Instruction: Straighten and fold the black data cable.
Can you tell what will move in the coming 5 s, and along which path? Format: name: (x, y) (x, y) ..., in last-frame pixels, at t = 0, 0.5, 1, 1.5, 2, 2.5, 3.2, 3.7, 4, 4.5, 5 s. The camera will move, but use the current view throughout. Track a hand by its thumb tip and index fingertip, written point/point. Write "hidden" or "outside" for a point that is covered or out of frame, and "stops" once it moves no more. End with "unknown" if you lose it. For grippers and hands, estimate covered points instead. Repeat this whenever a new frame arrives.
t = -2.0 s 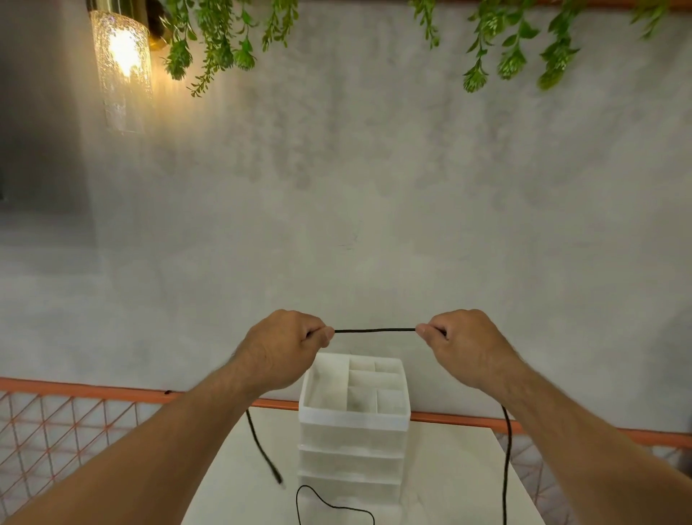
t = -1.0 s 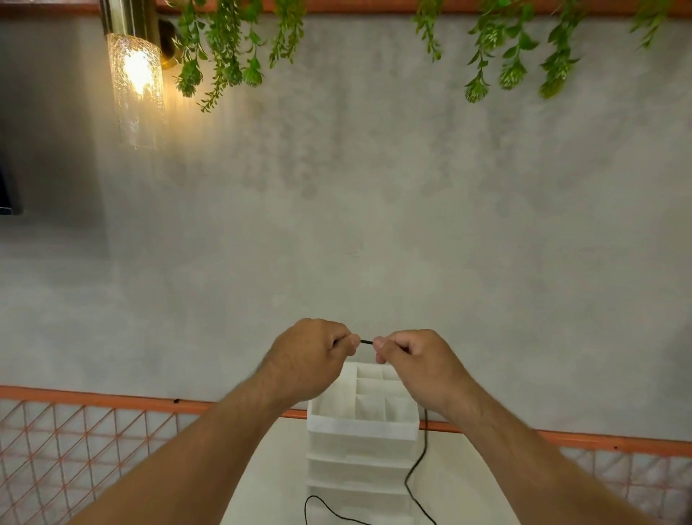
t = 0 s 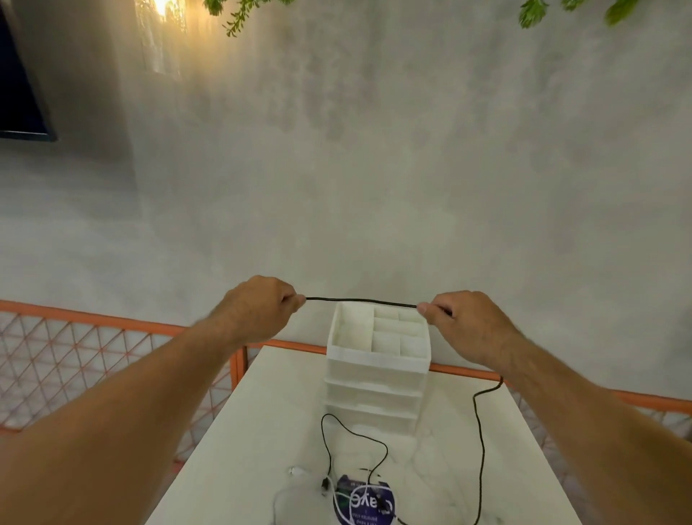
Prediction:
long black data cable: (400, 304) (423, 403) (365, 344) (339, 416) outside outside outside outside outside outside outside
left hand: (301, 290)/(283, 315) (355, 349)/(358, 350) (273, 316)/(283, 329) (224, 412)/(228, 424) outside outside outside outside outside outside outside
right hand: (421, 300)/(441, 328) (373, 326)/(368, 343) (383, 341)/(385, 362) (366, 404)/(387, 427) outside outside outside outside outside outside outside

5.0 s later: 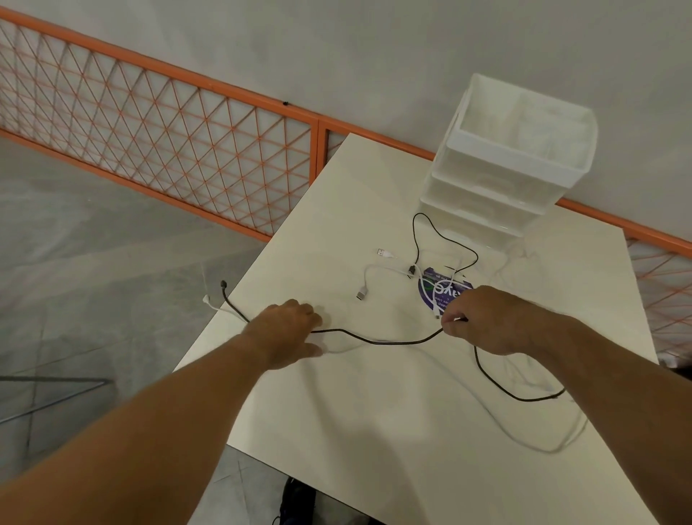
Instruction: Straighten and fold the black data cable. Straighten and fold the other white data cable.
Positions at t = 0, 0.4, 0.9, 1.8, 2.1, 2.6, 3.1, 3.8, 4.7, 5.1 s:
long black data cable: (416, 342) (423, 342) (462, 325) (469, 337) (472, 330) (494, 325) stops
short white data cable: (519, 368) (519, 368) (519, 368) (519, 368) (519, 368) (506, 353) (542, 312) (650, 195) (609, 135) outside
left hand: (326, 345)/(324, 317) (353, 338)/(349, 341) (352, 334)/(346, 337) (365, 345)/(350, 340) (370, 351)/(355, 345) (412, 338)/(393, 337) (484, 303)/(469, 307) (664, 108)/(656, 136) (645, 97)/(611, 132) (653, 128)/(622, 147)
right hand: (445, 324)/(445, 330) (451, 325)/(461, 336) (547, 312)/(572, 339) (577, 406)/(586, 401) (578, 385)/(566, 387) (519, 368)/(530, 370) (569, 316)/(569, 326) outside (681, 95)/outside (683, 102)/(662, 140)

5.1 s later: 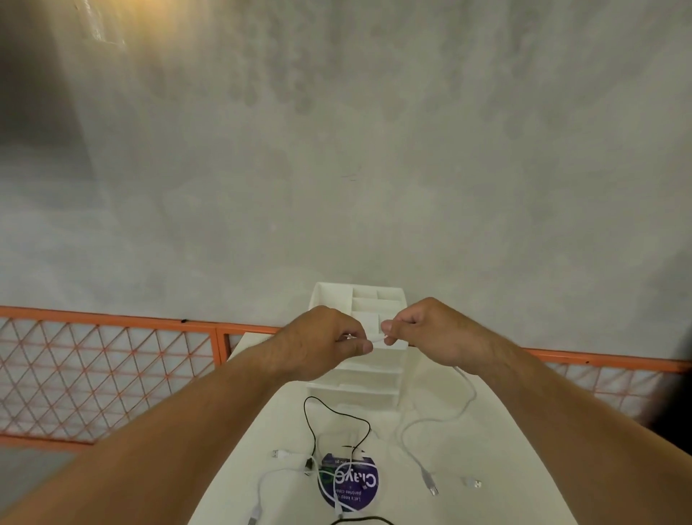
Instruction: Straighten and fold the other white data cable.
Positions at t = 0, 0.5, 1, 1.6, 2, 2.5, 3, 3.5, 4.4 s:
short white data cable: (460, 373) (367, 313) (363, 319) (371, 307) (361, 306) (366, 313) (380, 299) (388, 291) (392, 287)
left hand: (372, 340)/(363, 353) (361, 308)/(352, 332) (360, 312)/(342, 341) (284, 301)/(265, 327) (258, 300)/(247, 329) (361, 308)/(357, 323) (357, 285)/(334, 309) (300, 286)/(291, 313) (368, 290)/(380, 306)
right hand: (380, 323)/(383, 344) (372, 304)/(383, 326) (370, 304)/(381, 318) (445, 300)/(464, 331) (467, 303)/(481, 335) (375, 315)/(361, 313) (397, 298)/(402, 323) (460, 286)/(463, 312) (408, 278)/(412, 299)

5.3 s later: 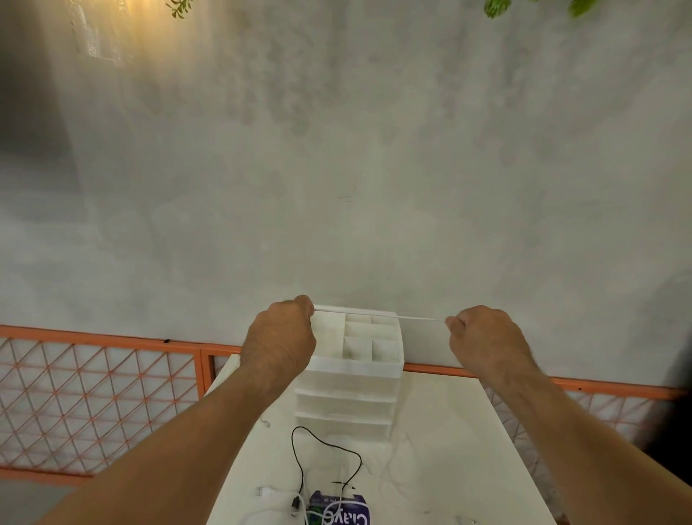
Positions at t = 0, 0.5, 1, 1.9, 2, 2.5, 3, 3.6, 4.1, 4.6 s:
short white data cable: (378, 314) (391, 294) (391, 318) (375, 316) (373, 311) (372, 316) (397, 333) (324, 480) outside outside
left hand: (288, 317)/(306, 306) (342, 289)/(335, 320) (384, 301)/(382, 331) (295, 297)/(295, 318) (304, 293)/(300, 320) (356, 300)/(356, 323) (322, 315)/(323, 337) (178, 471)/(204, 455) outside outside
right hand: (455, 314)/(461, 337) (438, 350)/(428, 360) (391, 309)/(388, 324) (460, 317)/(460, 334) (455, 325)/(449, 338) (381, 311)/(385, 333) (452, 321)/(461, 341) (391, 446)/(413, 477) (311, 521)/outside outside

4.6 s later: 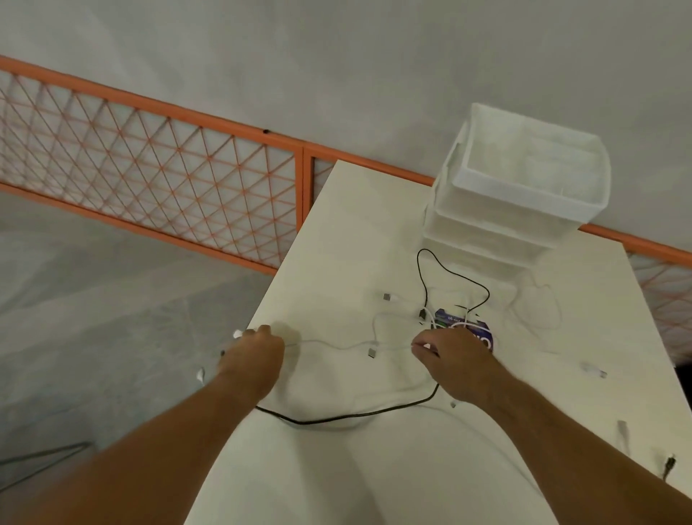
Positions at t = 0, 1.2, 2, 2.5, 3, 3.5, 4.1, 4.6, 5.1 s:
short white data cable: (346, 346) (379, 374) (406, 345) (406, 345) (406, 345) (406, 345) (406, 345) (406, 345) hidden
white USB data cable: (416, 318) (416, 318) (421, 325) (423, 295) (503, 243) (630, 80) (672, 79) (684, 59) (654, 88)
left hand: (258, 351)/(269, 348) (352, 357)/(340, 364) (377, 333)/(375, 333) (391, 279)/(387, 279) (547, 221)/(523, 246) outside outside outside outside
right hand: (416, 342)/(413, 353) (413, 385)/(413, 367) (443, 375)/(430, 361) (448, 344)/(448, 328) (529, 249)/(517, 264) outside outside outside outside

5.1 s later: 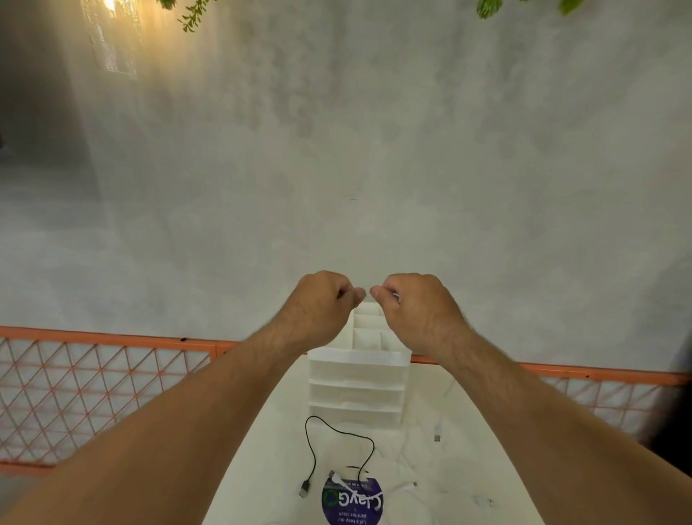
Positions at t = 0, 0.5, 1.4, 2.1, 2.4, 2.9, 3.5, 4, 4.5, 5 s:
white USB data cable: (368, 293) (369, 296) (365, 267) (372, 293) (379, 288) (380, 264) (380, 282) (378, 295) (368, 304) (361, 290)
left hand: (356, 286)/(349, 308) (316, 285)/(306, 308) (350, 260)/(372, 276) (330, 281)/(320, 305) (321, 272)/(312, 296) (363, 255)/(377, 288) (347, 277)/(325, 307) (298, 290)/(277, 317) (357, 269)/(334, 299) (352, 270)/(327, 299)
right hand: (376, 282)/(391, 309) (422, 289)/(431, 314) (371, 248)/(373, 280) (415, 284)/(432, 311) (441, 282)/(451, 308) (398, 260)/(390, 280) (411, 265)/(413, 283) (460, 278)/(456, 290) (363, 314)/(346, 319) (373, 282)/(369, 308)

